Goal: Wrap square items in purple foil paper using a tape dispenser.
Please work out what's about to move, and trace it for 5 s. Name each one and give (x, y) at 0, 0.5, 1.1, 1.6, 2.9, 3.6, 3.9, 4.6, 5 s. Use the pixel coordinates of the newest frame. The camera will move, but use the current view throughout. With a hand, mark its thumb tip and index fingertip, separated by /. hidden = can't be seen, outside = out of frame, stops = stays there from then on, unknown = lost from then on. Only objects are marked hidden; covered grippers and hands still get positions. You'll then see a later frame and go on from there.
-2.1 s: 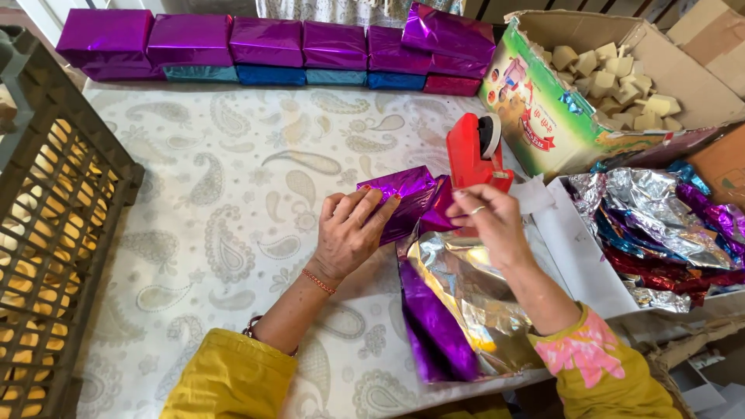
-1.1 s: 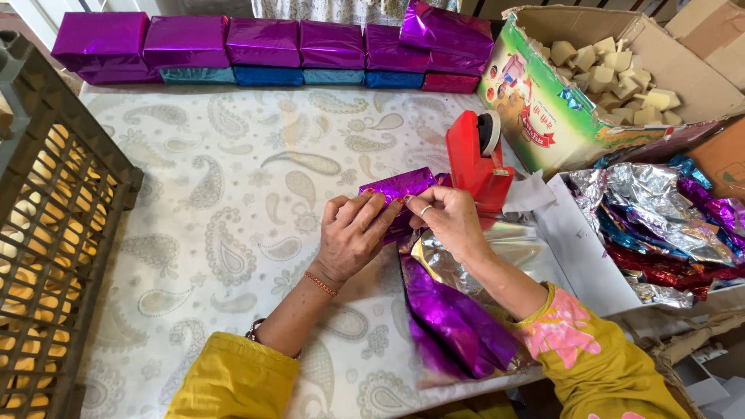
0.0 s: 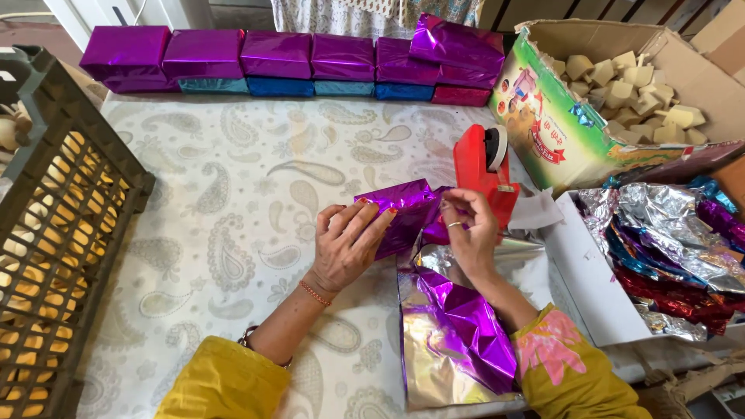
box wrapped in purple foil: (397, 213) (395, 214) (366, 201) (366, 179) (412, 206) (410, 210) (403, 233) (396, 254) (400, 264)
left hand: (383, 224)/(390, 209) (389, 228)/(351, 178) (356, 203)/(348, 188) (345, 191)/(346, 183) (381, 223)/(374, 190) (399, 242)/(378, 179) (424, 248)/(404, 213) (424, 271)/(421, 267) (409, 237)/(411, 228)
right hand: (445, 203)/(449, 193) (428, 219)/(429, 202) (443, 207)/(442, 194) (422, 228)/(415, 221) (449, 215)/(437, 199) (432, 240)/(432, 210) (424, 251)/(430, 211) (424, 261)/(426, 223) (426, 265)/(426, 223)

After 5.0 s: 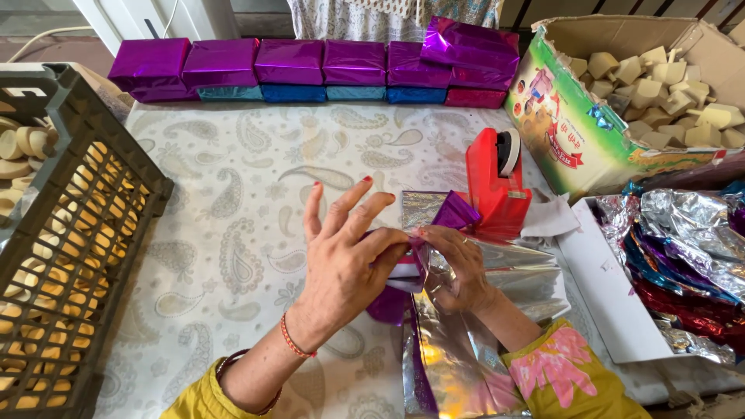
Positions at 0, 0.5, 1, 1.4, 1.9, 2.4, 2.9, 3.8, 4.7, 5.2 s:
box wrapped in purple foil: (396, 274) (406, 218) (408, 218) (407, 221) (410, 225) (407, 228) (407, 230) (406, 245) stops
left hand: (402, 248)/(402, 239) (338, 216)/(317, 173) (376, 236)/(358, 210) (380, 243)/(373, 213) (385, 250)/(383, 223) (395, 247)/(389, 235) (401, 240)/(368, 202) (403, 247)/(403, 234) (387, 256)/(401, 260) (399, 258)/(393, 243)
right hand: (426, 274)/(424, 232) (426, 244)/(433, 220) (429, 243)/(451, 208) (438, 245)/(446, 212) (436, 249)/(437, 221) (432, 244)/(433, 229) (431, 242)/(440, 223) (430, 249)/(430, 233) (430, 252)/(425, 256) (431, 250)/(426, 252)

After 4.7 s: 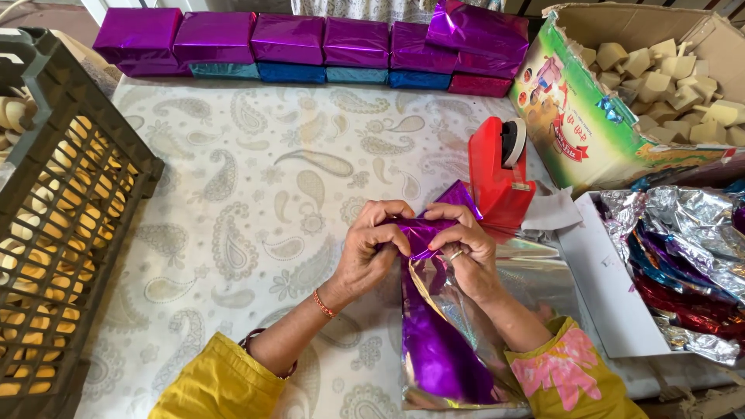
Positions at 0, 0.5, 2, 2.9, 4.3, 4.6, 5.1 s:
box wrapped in purple foil: (417, 237) (416, 235) (420, 231) (417, 232) (422, 219) (409, 206) (412, 214)
left hand: (392, 246)/(407, 251) (406, 249)/(401, 234) (411, 236)/(409, 226) (405, 236)/(400, 234) (414, 243)/(404, 230) (396, 226)/(386, 213) (395, 232)/(389, 221)
right hand: (436, 245)/(432, 249) (437, 242)/(433, 244) (434, 234)/(445, 221) (433, 241)/(435, 236) (443, 223)/(447, 217) (458, 218)/(459, 206) (441, 225)/(439, 205)

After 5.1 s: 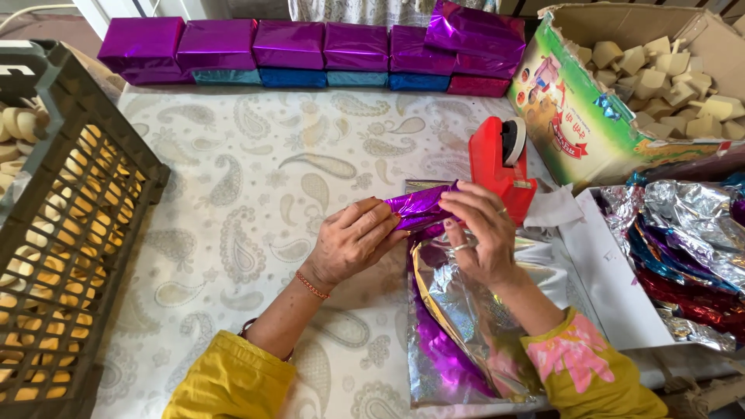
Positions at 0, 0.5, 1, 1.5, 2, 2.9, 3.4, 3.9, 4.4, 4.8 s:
box wrapped in purple foil: (417, 211) (418, 212) (416, 209) (414, 206) (414, 203) (411, 205) (385, 190) (388, 193) (405, 206) (404, 206)
left hand: (401, 228)/(395, 218) (400, 232)/(394, 218) (398, 225)/(391, 213) (399, 223)/(393, 211) (395, 223)/(402, 201) (394, 219)/(397, 197) (363, 186)/(359, 168) (367, 189)/(364, 172) (391, 211)/(392, 195) (391, 211)/(390, 196)
right hand: (445, 221)/(444, 201) (437, 220)/(437, 200) (443, 199)/(441, 194) (457, 210)/(439, 203) (455, 210)/(439, 198) (440, 213)/(423, 204) (512, 161)/(515, 151) (508, 161)/(507, 153) (491, 181)/(492, 172) (515, 178)/(513, 171)

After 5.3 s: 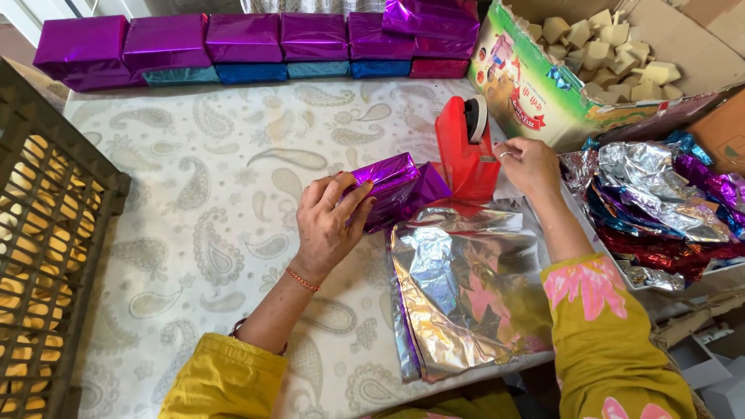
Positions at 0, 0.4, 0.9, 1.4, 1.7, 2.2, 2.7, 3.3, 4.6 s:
piece of clear tape: hidden hidden hidden hidden hidden hidden (491, 165) (474, 178) (404, 210)
left hand: (370, 198)/(369, 183) (371, 199)/(369, 183) (370, 198)/(368, 183) (370, 197)/(368, 182) (370, 198)/(368, 183) (371, 198)/(369, 183) (371, 197)/(369, 182) (374, 207)/(371, 190) (383, 223)/(384, 206)
right hand: (495, 147)/(502, 148) (487, 145)/(486, 149) (495, 146)/(492, 146) (494, 160)/(496, 153) (492, 167)/(497, 161) (499, 161)/(493, 171) (491, 169)/(488, 175) (480, 180)/(476, 184) (414, 206)/(428, 220)

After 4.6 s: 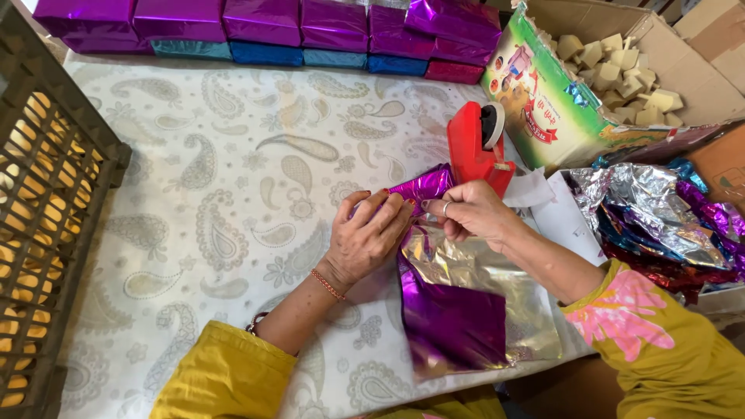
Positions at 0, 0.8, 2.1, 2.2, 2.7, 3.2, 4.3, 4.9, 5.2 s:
box wrapped in purple foil: (416, 197) (411, 178) (362, 157) (360, 154) (385, 152) (397, 157) (415, 184) (414, 192) (411, 193)
left hand: (404, 220)/(408, 203) (399, 197)/(401, 173) (343, 162)/(333, 154) (337, 161)/(335, 155) (368, 173)/(351, 157) (392, 186)/(372, 155) (402, 202)/(384, 160) (412, 209)/(400, 185) (410, 207)/(400, 187)
right hand: (431, 205)/(443, 220) (453, 165)/(446, 166) (443, 183)/(445, 162) (440, 186)/(440, 169) (407, 220)/(402, 209) (425, 203)/(411, 191) (445, 196)/(446, 163) (440, 200)/(436, 182) (442, 199)/(435, 184)

